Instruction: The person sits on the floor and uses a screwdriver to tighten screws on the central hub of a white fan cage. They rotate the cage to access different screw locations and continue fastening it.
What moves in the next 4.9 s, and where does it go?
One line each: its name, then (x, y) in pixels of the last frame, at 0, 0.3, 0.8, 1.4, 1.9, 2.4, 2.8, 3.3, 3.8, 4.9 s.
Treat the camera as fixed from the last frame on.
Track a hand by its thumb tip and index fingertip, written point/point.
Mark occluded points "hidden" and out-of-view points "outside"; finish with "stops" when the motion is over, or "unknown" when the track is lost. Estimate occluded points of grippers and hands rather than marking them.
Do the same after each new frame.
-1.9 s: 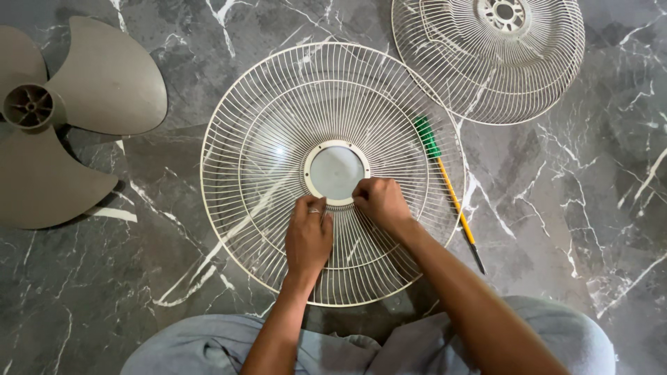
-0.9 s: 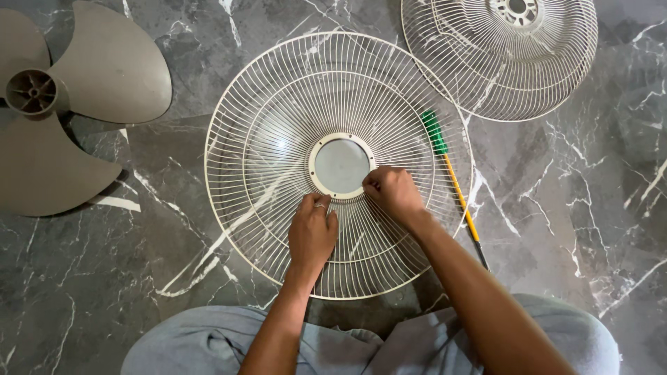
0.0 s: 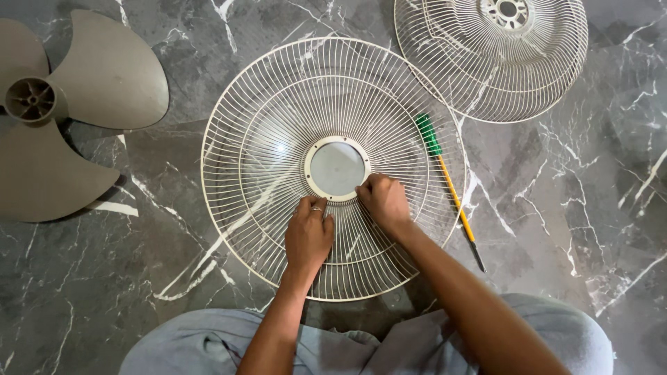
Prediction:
right hand: (359, 188)/(366, 189) (360, 190)/(365, 186) (373, 193)/(369, 182) (366, 188)/(368, 185) (359, 191)/(366, 191) (364, 192)/(368, 194) (363, 202)/(368, 200) (364, 189)/(367, 187) stops

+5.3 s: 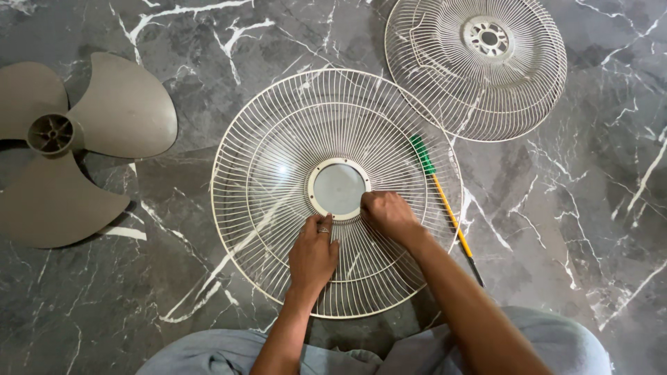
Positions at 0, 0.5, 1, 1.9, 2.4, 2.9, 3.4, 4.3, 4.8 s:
screwdriver with green handle and yellow shaft: (448, 208) (448, 208) (448, 208) (448, 208) (448, 208) (448, 208) (495, 209) (555, 194) outside
white wire fan cage with round hub plate: (339, 191) (338, 190) (337, 190) (337, 190) (333, 191) (334, 186) (330, 180) (332, 177) (327, 180)
left hand: (335, 243)/(329, 216) (335, 242)/(328, 216) (336, 243)/(328, 217) (337, 243)/(329, 217) (337, 243)/(329, 216) (333, 243)/(326, 219) (336, 255)/(331, 235) (329, 249)/(323, 235) (331, 244)/(324, 230)
right hand: (363, 208)/(368, 206) (369, 207)/(368, 201) (365, 207)/(369, 205) (365, 207)/(361, 201) (363, 206)/(368, 203) (440, 159)/(454, 154) (446, 179)/(451, 175) (487, 162)/(490, 167) (421, 207)/(418, 201)

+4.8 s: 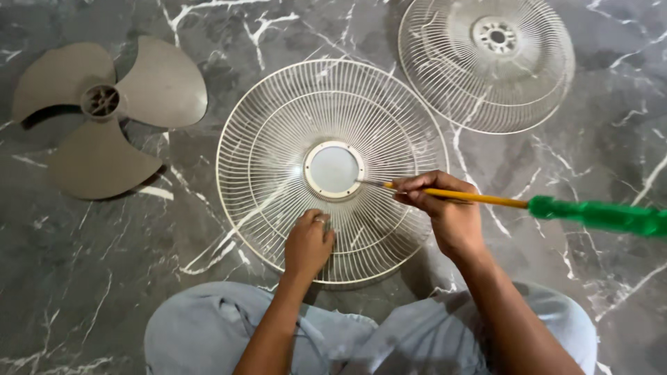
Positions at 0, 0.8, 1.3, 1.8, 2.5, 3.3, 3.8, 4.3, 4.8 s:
screwdriver with green handle and yellow shaft: (516, 203) (409, 175) (402, 179) (389, 177) (386, 183) (420, 173) (414, 179) (407, 180) (397, 180)
right hand: (414, 195)/(411, 188) (390, 207)/(385, 205) (388, 207)/(385, 207) (387, 203)/(384, 202) (379, 215)/(375, 215) (388, 191)/(387, 190) (381, 194)/(379, 190) (376, 194)/(376, 189) (370, 194)/(372, 190)

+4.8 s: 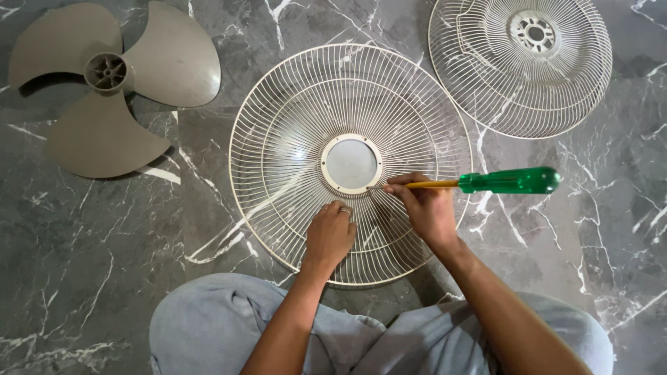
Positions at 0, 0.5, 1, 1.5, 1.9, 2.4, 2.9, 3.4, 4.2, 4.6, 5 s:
screwdriver with green handle and yellow shaft: (462, 183) (420, 169) hidden hidden hidden hidden hidden hidden hidden hidden hidden
left hand: (352, 223)/(348, 215) (407, 190)/(396, 146) (463, 157)/(489, 131) (508, 142)/(479, 114) (522, 167)/(474, 123) (549, 192)/(465, 116) (559, 196)/(483, 132) (527, 172)/(474, 120) (557, 207)/(478, 139) (554, 204)/(474, 135) (534, 192)/(485, 138)
right hand: (392, 185)/(394, 181) (380, 183)/(377, 174) (392, 180)/(388, 154) (410, 184)/(421, 167) (418, 185)/(430, 175) (404, 211)/(419, 168) (410, 218)/(425, 169) (401, 225)/(404, 194) (416, 201)/(423, 181) (417, 199)/(423, 184) (410, 205)/(414, 182)

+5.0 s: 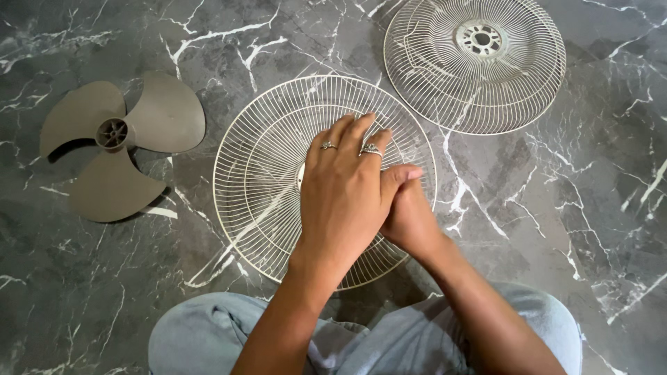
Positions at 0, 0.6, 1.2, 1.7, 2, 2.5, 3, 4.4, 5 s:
screwdriver with green handle and yellow shaft: hidden hidden (375, 181) (382, 176) (376, 185) (385, 184) (406, 171) (410, 169) (399, 176)
white wire fan cage with round hub plate: (325, 181) (325, 181) (325, 181) (331, 181) (339, 180) stops
left hand: (420, 167)/(386, 132) (433, 176)/(403, 145) (324, 185)/(325, 173) (332, 216)/(329, 198) (341, 220)/(337, 204) (345, 224)/(344, 207) (345, 225)/(340, 202) (344, 222)/(345, 207) (347, 221)/(346, 207)
right hand: (370, 204)/(372, 184) (377, 201)/(381, 184) (339, 198)/(357, 182) (360, 185)/(359, 172) (357, 194)/(352, 185) (364, 195)/(359, 184) (371, 169)/(384, 175) (375, 176)/(383, 170) (364, 184)/(373, 177)

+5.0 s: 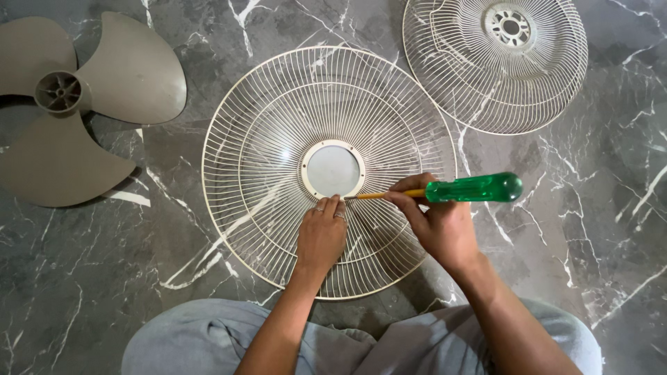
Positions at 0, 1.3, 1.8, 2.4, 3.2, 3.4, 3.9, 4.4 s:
screwdriver with green handle and yellow shaft: (434, 192) (389, 192) hidden hidden hidden hidden hidden hidden
left hand: (341, 219)/(339, 203) (330, 204)/(318, 182) (515, 183)/(491, 178) (502, 224)/(471, 167) (511, 198)/(466, 153) (527, 207)/(475, 154) (549, 230)/(477, 161) (458, 178)/(455, 144)
right hand: (390, 196)/(399, 188) (360, 201)/(368, 198) (355, 217)/(354, 201) (376, 215)/(384, 191) (393, 201)/(408, 188) (393, 217)/(400, 183) (381, 200)/(384, 183) (385, 213)/(387, 204)

